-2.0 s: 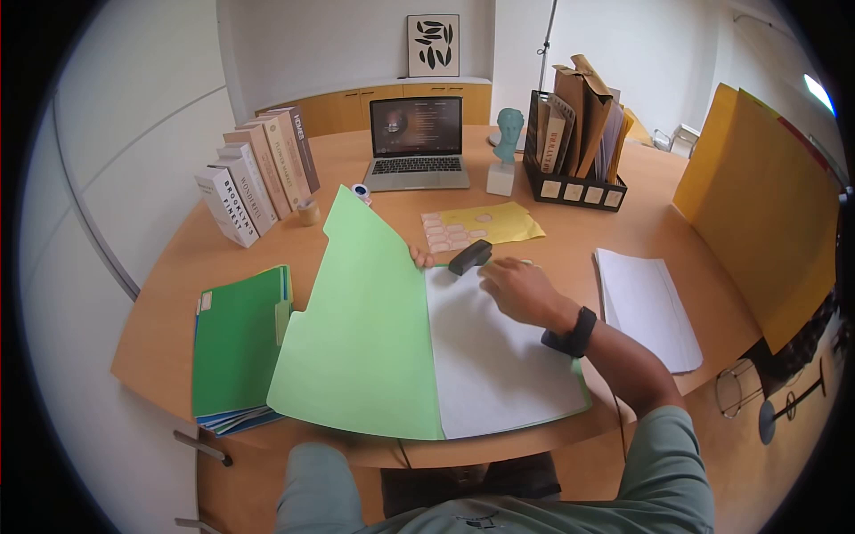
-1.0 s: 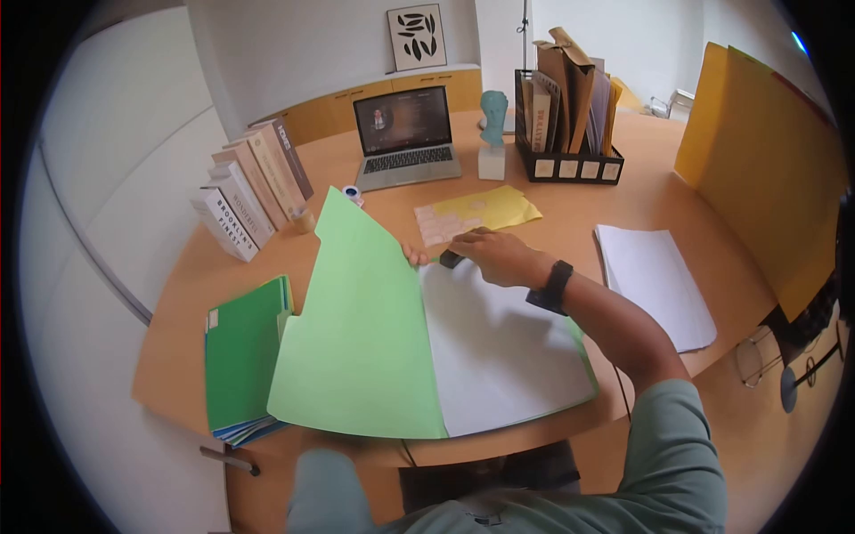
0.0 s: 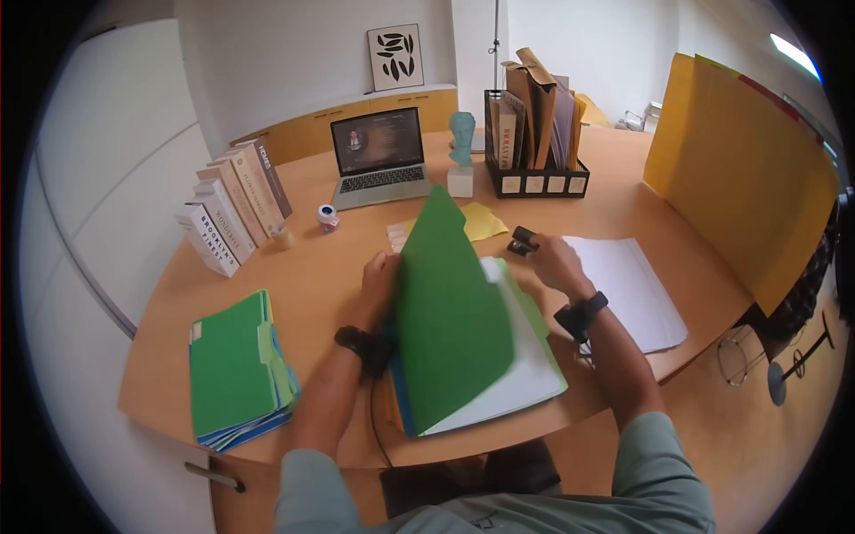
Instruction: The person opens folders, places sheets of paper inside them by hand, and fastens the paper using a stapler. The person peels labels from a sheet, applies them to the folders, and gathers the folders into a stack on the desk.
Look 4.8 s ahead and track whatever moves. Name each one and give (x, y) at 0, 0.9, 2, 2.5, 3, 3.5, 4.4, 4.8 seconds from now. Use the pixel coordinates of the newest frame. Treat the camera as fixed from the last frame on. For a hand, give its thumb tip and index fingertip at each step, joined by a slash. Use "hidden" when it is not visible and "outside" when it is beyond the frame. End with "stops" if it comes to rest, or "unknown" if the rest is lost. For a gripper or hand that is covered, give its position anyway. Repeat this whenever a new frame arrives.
green folder: (457, 327) (474, 337) (463, 345) (454, 344) (461, 345) (455, 342) (345, 326) (226, 358)
left hand: (397, 255)/(400, 268) (409, 270)/(413, 267) (393, 274)/(397, 272) (389, 270)/(395, 272) (386, 272)/(396, 271) (381, 271)/(392, 267) (284, 275)/(290, 284) (174, 354)/(176, 360)
right hand: (533, 258)/(535, 250) (523, 303)/(524, 292) (476, 244)/(488, 250) (428, 251)/(437, 243) (419, 251)/(424, 248) (395, 266)/(403, 264) (478, 211)/(479, 217) (508, 267)/(506, 274)

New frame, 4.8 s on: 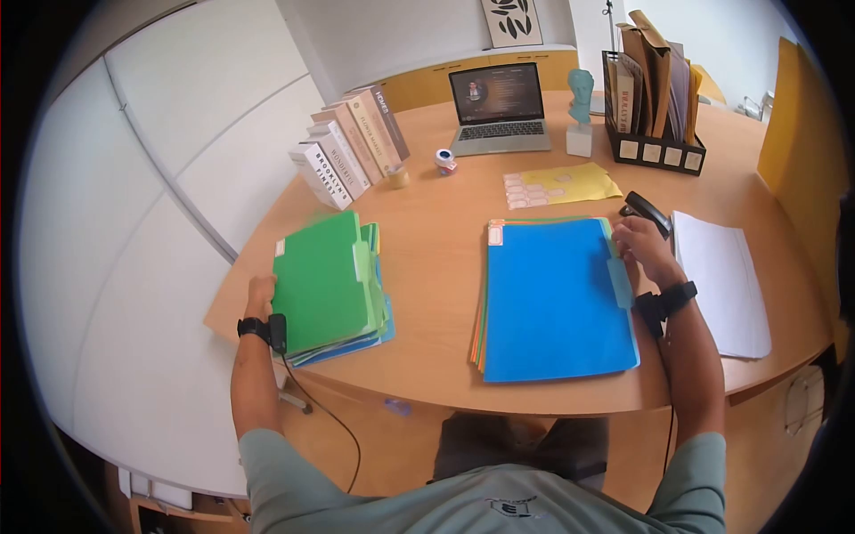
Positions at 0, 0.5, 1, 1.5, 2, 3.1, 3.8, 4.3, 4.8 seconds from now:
blue folder: (557, 299) (557, 299) (557, 296) (536, 289) (492, 286) (489, 288) (480, 286) stops
white sheet of paper: (723, 284) (723, 284) (723, 284) (723, 284) (723, 284) (734, 231) (547, 283) (555, 285) (548, 291)
left hand: (273, 276)/(274, 282) (359, 219)/(364, 217) (507, 213)/(518, 210) (499, 210)/(511, 208) (474, 197)/(484, 201) (482, 200)/(491, 206) (475, 205)/(484, 211) (479, 205)/(488, 212) (486, 198)/(494, 206)
right hand: (617, 229)/(614, 236) (623, 225)/(618, 230) (618, 225)/(611, 226) (567, 167)/(547, 165) (707, 214)/(713, 212) (786, 221)/(779, 216) (599, 244)/(602, 247) (600, 244)/(607, 251) (599, 248)/(607, 256)

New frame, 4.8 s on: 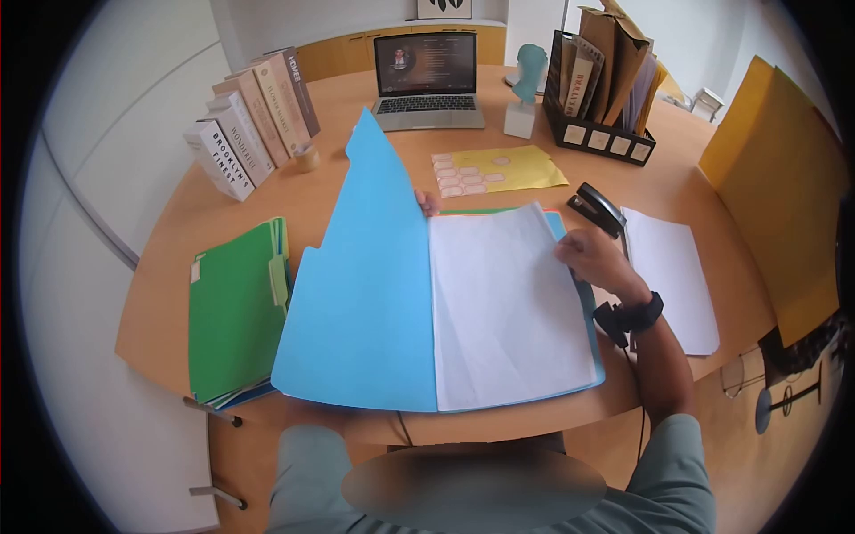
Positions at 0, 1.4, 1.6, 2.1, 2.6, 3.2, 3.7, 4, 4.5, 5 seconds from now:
black stapler: (596, 210) (595, 209) (591, 206) (491, 193) (488, 197) (484, 209) (483, 211) (501, 196) (584, 201) (597, 206)
blue folder: (425, 310) (423, 311) (421, 310) (423, 309) (424, 306) (426, 311) (426, 313) (426, 309) (480, 299) (500, 309)
left hand: (420, 189)/(431, 199) (422, 181)/(432, 193) (422, 178)/(431, 190) (425, 170)/(435, 184) (427, 172)/(436, 187) (426, 176)/(434, 191) (423, 171)/(431, 186) (416, 178)/(426, 193) (415, 195)/(420, 202) (418, 229)/(417, 220)
right hand: (559, 251)/(565, 259) (595, 192)/(602, 182) (596, 203)/(597, 194) (510, 193)/(492, 180) (510, 198)/(485, 193) (503, 212)/(481, 204) (504, 217)/(485, 211) (518, 201)/(500, 189) (590, 203)/(586, 193) (512, 180)/(513, 182)

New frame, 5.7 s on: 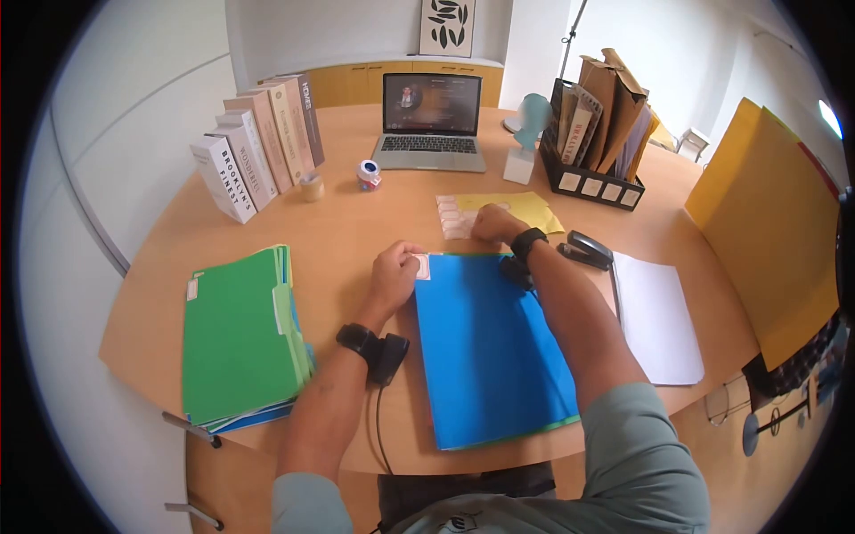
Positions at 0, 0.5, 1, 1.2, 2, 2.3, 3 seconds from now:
blue folder: (494, 347) (496, 353) (486, 350) (492, 346) (232, 312) (237, 330) (250, 335)
left hand: (412, 258)/(419, 253) (410, 256)/(414, 240) (426, 265)/(429, 266) (441, 265)/(444, 268) (174, 295)/(184, 298) (184, 315)/(189, 317) (217, 270)/(220, 274)
right hand: (478, 232)/(484, 238) (422, 263)/(427, 255) (433, 249)/(436, 245) (452, 233)/(453, 235) (600, 255)/(595, 264) (586, 269)/(581, 279) (592, 269)/(583, 273)

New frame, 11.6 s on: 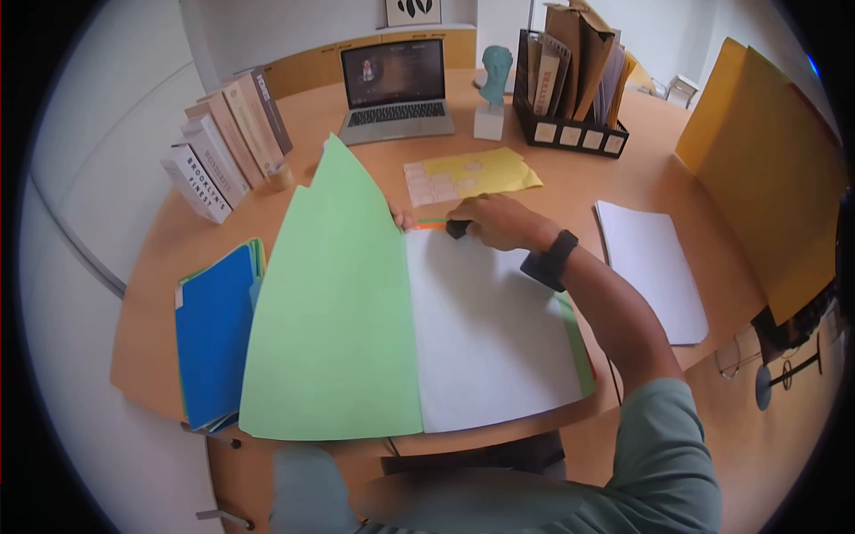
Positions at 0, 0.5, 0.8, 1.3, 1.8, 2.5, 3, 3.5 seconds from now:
black stapler: (460, 226) (468, 215) (524, 197) (569, 205) stops
green folder: hidden hidden hidden (473, 314) (471, 320) (476, 315) (464, 311) (454, 324)
right hand: (477, 229)/(456, 221) (480, 223)/(462, 217) (528, 201)/(517, 188) (546, 172)/(539, 164) (439, 197)/(453, 188) (421, 201)/(424, 192) (391, 233)/(395, 219) (394, 216)/(400, 212)

